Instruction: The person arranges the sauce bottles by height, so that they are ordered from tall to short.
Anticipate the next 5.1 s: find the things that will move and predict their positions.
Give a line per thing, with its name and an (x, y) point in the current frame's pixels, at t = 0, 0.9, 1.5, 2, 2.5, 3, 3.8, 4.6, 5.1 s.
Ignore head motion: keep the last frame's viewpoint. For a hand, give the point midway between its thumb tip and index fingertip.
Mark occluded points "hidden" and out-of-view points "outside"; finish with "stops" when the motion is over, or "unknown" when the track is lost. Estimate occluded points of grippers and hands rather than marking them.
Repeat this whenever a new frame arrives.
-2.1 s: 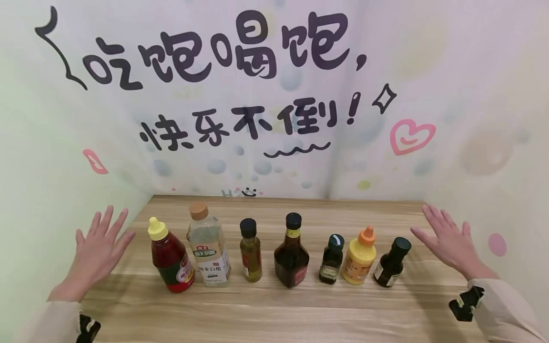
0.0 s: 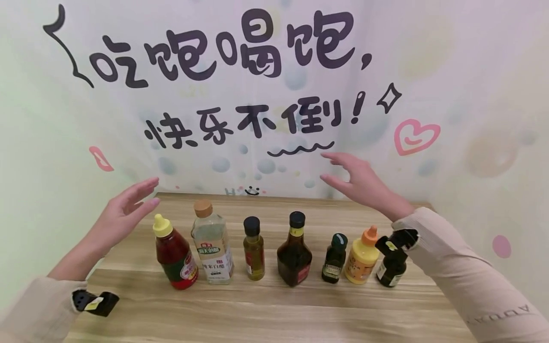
clear white vinegar bottle with tan cap: (212, 247) (212, 247) (212, 247) (212, 247) (212, 247) (212, 244) (211, 244) (211, 243) (210, 234)
left hand: (158, 189) (169, 206) (173, 213) (175, 222) (177, 228) stops
right hand: (320, 166) (236, 190) (207, 204) (194, 210) (195, 213) (195, 212) (194, 211) (195, 212) (195, 202)

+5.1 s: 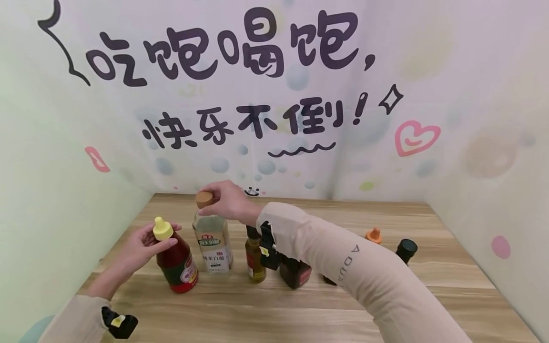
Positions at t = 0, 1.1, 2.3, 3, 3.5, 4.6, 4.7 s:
clear white vinegar bottle with tan cap: (212, 236) (208, 210) (202, 203) stops
right hand: (197, 204) (194, 178) (189, 175) (191, 171) (195, 166) (207, 155) (211, 152)

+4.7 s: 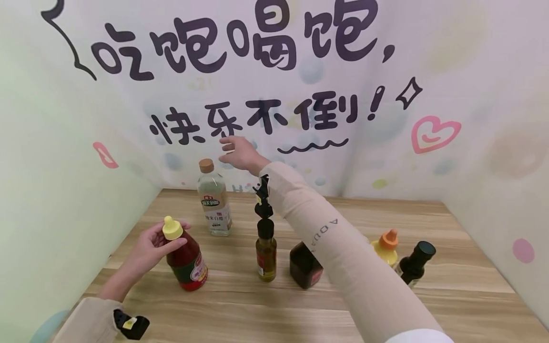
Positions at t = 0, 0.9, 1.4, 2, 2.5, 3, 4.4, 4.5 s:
right hand: (219, 150) (265, 146) (281, 166) (295, 196) (303, 220) (304, 228) stops

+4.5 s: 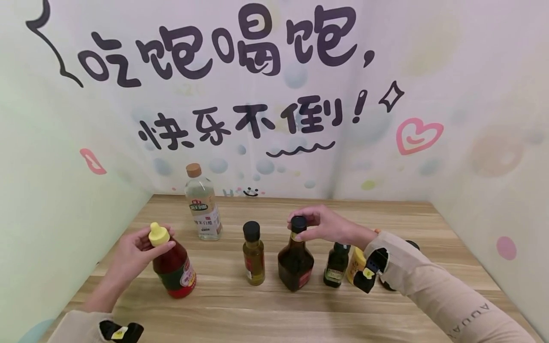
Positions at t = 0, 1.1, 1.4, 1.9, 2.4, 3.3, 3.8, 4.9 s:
red sauce squeeze bottle with yellow cap: (172, 264) (186, 251) (198, 245) (215, 232) (228, 223) (236, 212) stops
left hand: (172, 236) (190, 222) (202, 217) (221, 205) (235, 197) (240, 188) (240, 188) (236, 186)

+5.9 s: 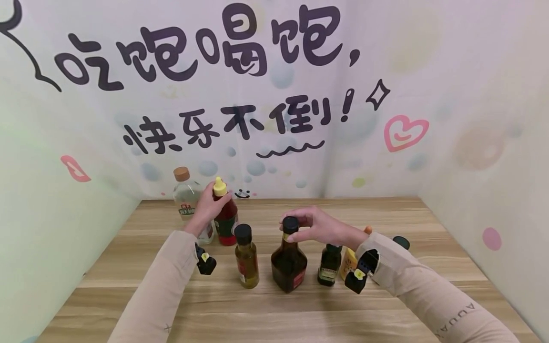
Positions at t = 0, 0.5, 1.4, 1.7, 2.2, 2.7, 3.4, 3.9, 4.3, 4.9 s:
left hand: (225, 186) (221, 184) (223, 189) (232, 198) (249, 215) (253, 229) (252, 234) stops

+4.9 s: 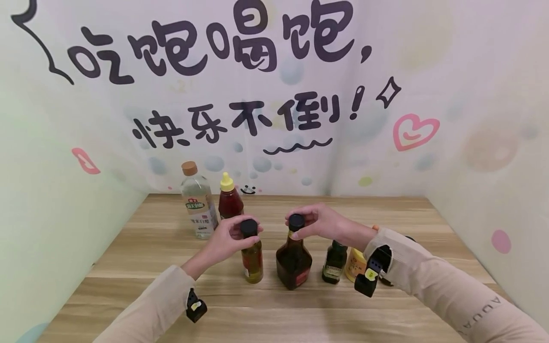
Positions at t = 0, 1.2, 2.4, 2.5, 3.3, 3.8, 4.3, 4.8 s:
wide dark brown sauce bottle with black cap: (293, 257) (293, 234) (273, 212) (271, 212) (261, 209) stops
right hand: (287, 227) (287, 199) (264, 181) (261, 181) (254, 179) (253, 180) stops

